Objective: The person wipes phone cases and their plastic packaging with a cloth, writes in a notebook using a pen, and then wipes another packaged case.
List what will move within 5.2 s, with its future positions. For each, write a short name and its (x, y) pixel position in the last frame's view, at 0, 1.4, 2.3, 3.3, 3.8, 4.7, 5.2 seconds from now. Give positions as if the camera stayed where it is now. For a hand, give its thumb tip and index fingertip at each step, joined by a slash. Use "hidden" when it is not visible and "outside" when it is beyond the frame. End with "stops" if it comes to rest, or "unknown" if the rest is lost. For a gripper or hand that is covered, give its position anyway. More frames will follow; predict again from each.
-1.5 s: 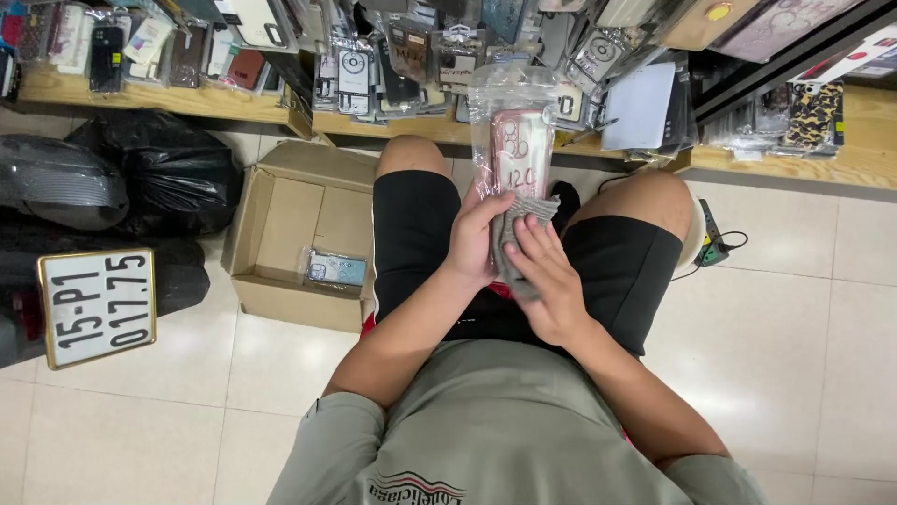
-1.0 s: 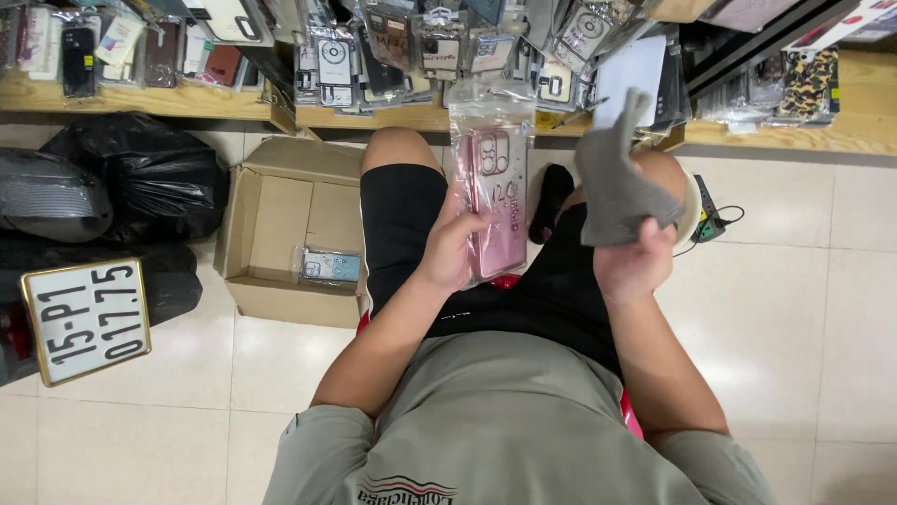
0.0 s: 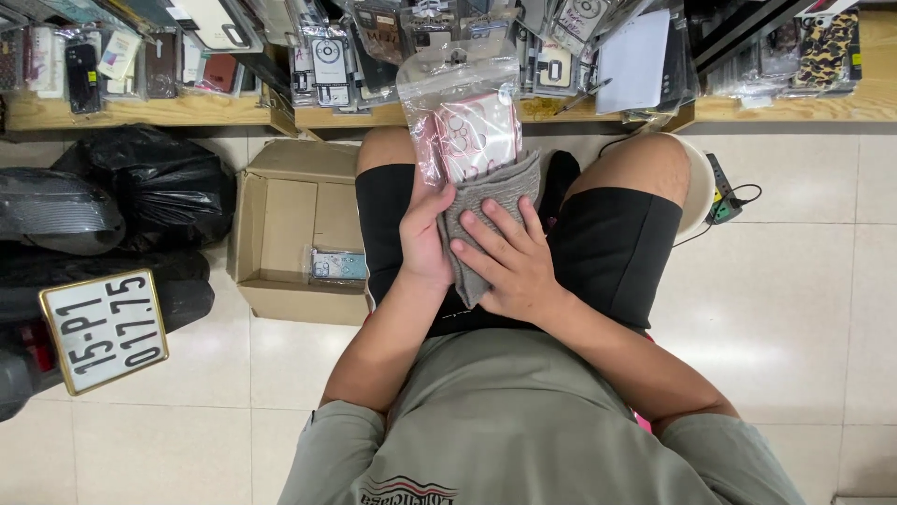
pink glitter phone case: (484, 161) (490, 233) (498, 271) (463, 173) (480, 254) (481, 231) (478, 231)
clear plastic bag: (474, 147) (482, 207) (496, 264) (452, 151) (475, 241) (465, 197) (462, 227)
gray cloth: (491, 217) (552, 179) (500, 179) (471, 245) (491, 182) (507, 190) (513, 182)
left hand: (447, 187)/(428, 130) (462, 237)/(450, 172) (445, 228)/(506, 210) (416, 162)/(413, 121) (485, 211)/(462, 149) (502, 234)/(512, 190) (500, 254)/(500, 203)
right hand: (465, 280)/(450, 243) (551, 182)/(545, 127) (479, 239)/(472, 170) (467, 301)/(432, 254) (476, 230)/(467, 172) (499, 240)/(496, 189) (496, 245)/(492, 191)

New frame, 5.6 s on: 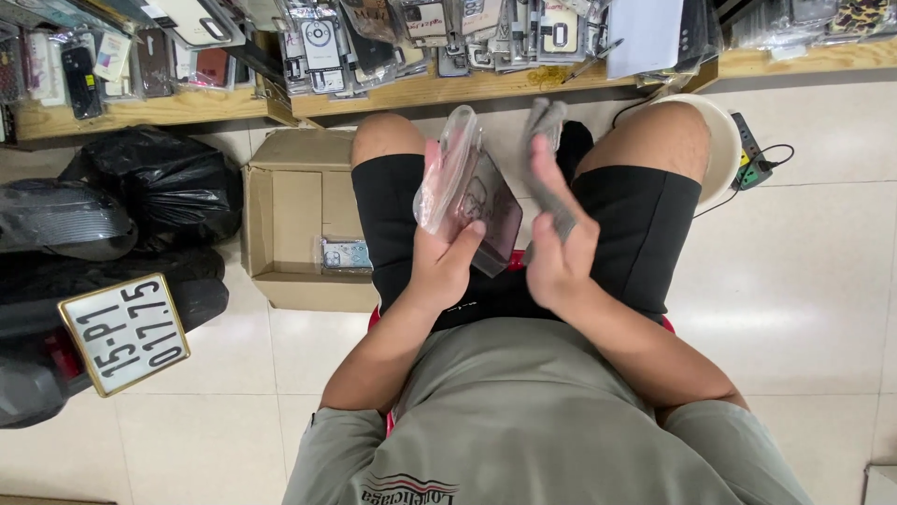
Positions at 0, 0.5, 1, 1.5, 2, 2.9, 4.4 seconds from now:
pink glitter phone case: (485, 210) (469, 219) (481, 237) (484, 242) (484, 239) (482, 226) (489, 222)
clear plastic bag: (467, 194) (452, 216) (461, 223) (461, 241) (465, 238) (464, 226) (459, 225)
gray cloth: (548, 168) (496, 178) (580, 224) (550, 256) (548, 253) (582, 211) (526, 267)
left hand: (483, 216)/(431, 144) (498, 245)/(464, 171) (455, 235)/(452, 208) (492, 250)/(478, 235) (495, 243)/(486, 233) (479, 221)/(481, 209) (467, 199)/(489, 186)
right hand: (545, 212)/(539, 150) (499, 240)/(476, 187) (554, 206)/(556, 155) (521, 235)/(530, 224) (528, 225)/(537, 221) (513, 220)/(508, 226) (499, 245)/(498, 246)

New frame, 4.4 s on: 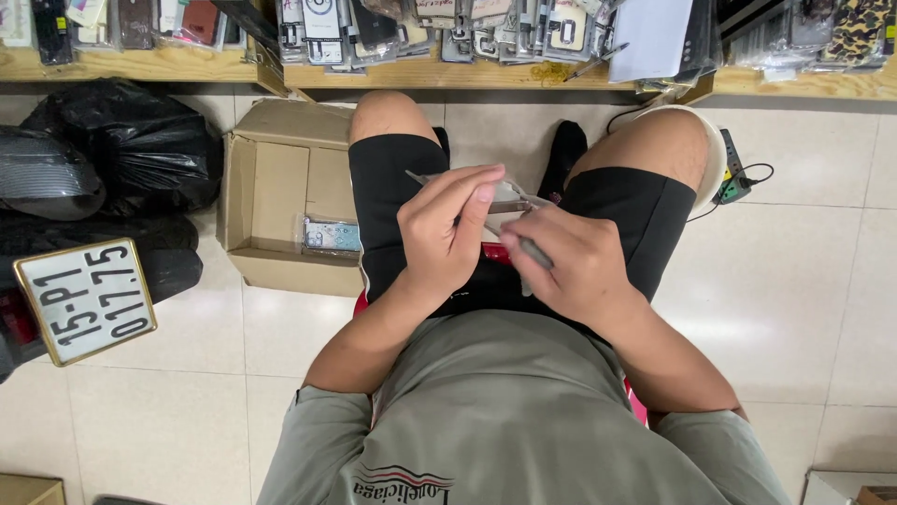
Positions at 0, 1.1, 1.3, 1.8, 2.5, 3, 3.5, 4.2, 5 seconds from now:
pink glitter phone case: (502, 210) (469, 189) (492, 174) (614, 120) (524, 198) (487, 173) (480, 155) (490, 159) (502, 163)
clear plastic bag: (502, 203) (455, 179) (442, 174) (375, 183) (384, 186) stops
gray cloth: (534, 258) (577, 227) (588, 216) (684, 183) (606, 202) (601, 191) (593, 173) (515, 206) (515, 225)
left hand: (483, 185)/(505, 173) (381, 187)/(374, 179) (366, 174)/(365, 177) (316, 196)/(314, 208) (341, 213)/(341, 165) (474, 178)/(476, 163) (453, 170)/(468, 150) (490, 208)/(495, 197) (498, 199)/(510, 171)
right hand: (510, 234)/(507, 235) (551, 181)/(556, 169) (576, 156)/(580, 148) (713, 101)/(709, 99) (579, 131)/(573, 130) (652, 114)/(599, 133) (634, 162)/(599, 147) (514, 245)/(484, 216) (500, 272)/(510, 214)

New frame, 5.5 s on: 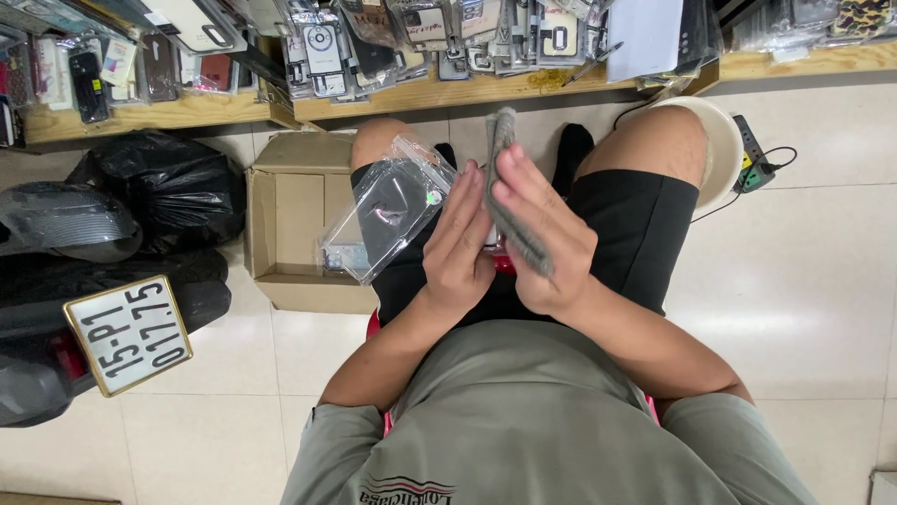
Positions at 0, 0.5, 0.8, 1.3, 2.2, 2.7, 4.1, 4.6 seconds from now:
pink glitter phone case: (493, 231) (502, 217) (497, 221) (491, 227) (423, 169) (469, 191) (454, 170) (445, 184)
gray cloth: (512, 196) (544, 171) (518, 229) (557, 174) (522, 257) (485, 250) (474, 225) (545, 183)
left hand: (477, 222)/(499, 196) (479, 228)/(500, 205) (494, 235)/(497, 205) (488, 242)/(479, 209) (405, 161)/(396, 132) (449, 199)/(449, 156) (409, 188)/(469, 147) (438, 196)/(429, 138)
right hand: (505, 237)/(493, 187) (553, 164)/(513, 141) (514, 274)/(485, 243) (581, 156)/(546, 143) (545, 247)/(514, 208) (503, 330)/(468, 263) (455, 300)/(432, 248) (575, 174)/(555, 151)

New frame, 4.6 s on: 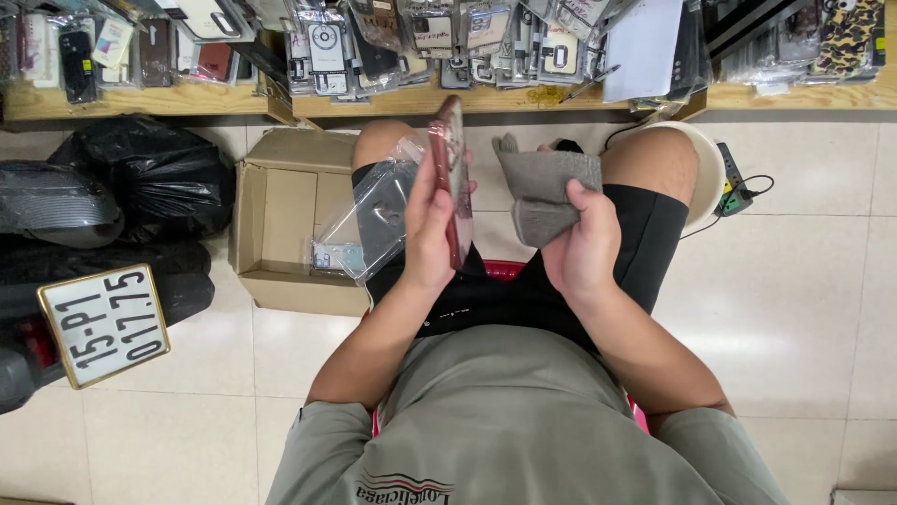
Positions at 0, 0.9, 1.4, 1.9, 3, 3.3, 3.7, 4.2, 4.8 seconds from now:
pink glitter phone case: (451, 182) (445, 172) (445, 193) (470, 162) (422, 181) (401, 170) (497, 202) (509, 261) (505, 267)
gray cloth: (547, 189) (465, 238) (535, 223) (478, 232) (502, 223) (506, 261) (577, 195) (552, 216) (543, 225)
left hand: (445, 193)/(438, 137) (417, 185)/(417, 135) (449, 190)/(417, 125) (455, 185)/(451, 140) (403, 179)/(411, 127) (419, 188)/(348, 137) (499, 220)/(495, 183) (505, 251)/(528, 229) (495, 251)/(518, 236)
right hand: (577, 182)/(557, 159) (462, 300)/(444, 253) (563, 219)/(533, 210) (485, 289)/(461, 249) (488, 275)/(492, 224) (529, 248)/(487, 248) (607, 205)/(585, 154) (542, 276)/(514, 229) (534, 265)/(507, 224)

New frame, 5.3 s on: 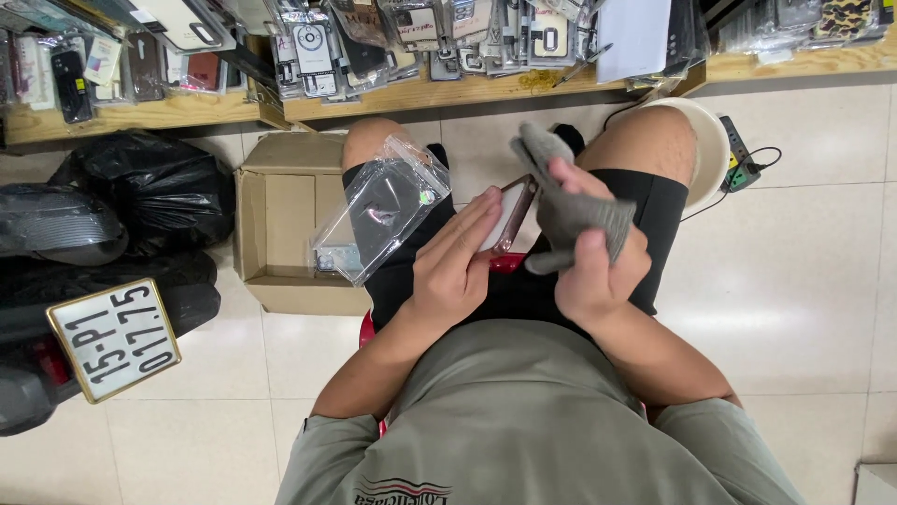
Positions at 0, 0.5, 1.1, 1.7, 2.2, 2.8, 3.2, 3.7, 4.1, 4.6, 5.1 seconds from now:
pink glitter phone case: (507, 216) (498, 248) (436, 207) (377, 224) (433, 241) (469, 291) (479, 297) (478, 263) (469, 266) (484, 237) (475, 246)
gray cloth: (569, 208) (532, 217) (507, 251) (506, 270) (561, 210) (505, 221) (508, 221) (548, 200) (504, 249) (544, 203) (516, 220)
left hand: (481, 233)/(502, 207) (493, 252)/(503, 225) (454, 217)/(423, 176) (356, 191)/(391, 120) (384, 226)/(453, 149) (453, 307)/(505, 248) (473, 288)/(515, 258) (476, 312)/(487, 185) (513, 308)/(478, 198) (501, 257)/(460, 187) (471, 243)/(475, 239)
right hand: (596, 231)/(557, 190) (531, 236)/(506, 195) (498, 241)/(497, 206) (504, 261)/(487, 253) (573, 201)/(555, 191) (495, 261)/(488, 222) (494, 278)/(478, 233) (569, 192)/(542, 188) (532, 320)/(509, 281) (584, 192)/(550, 219) (520, 230)/(506, 195)

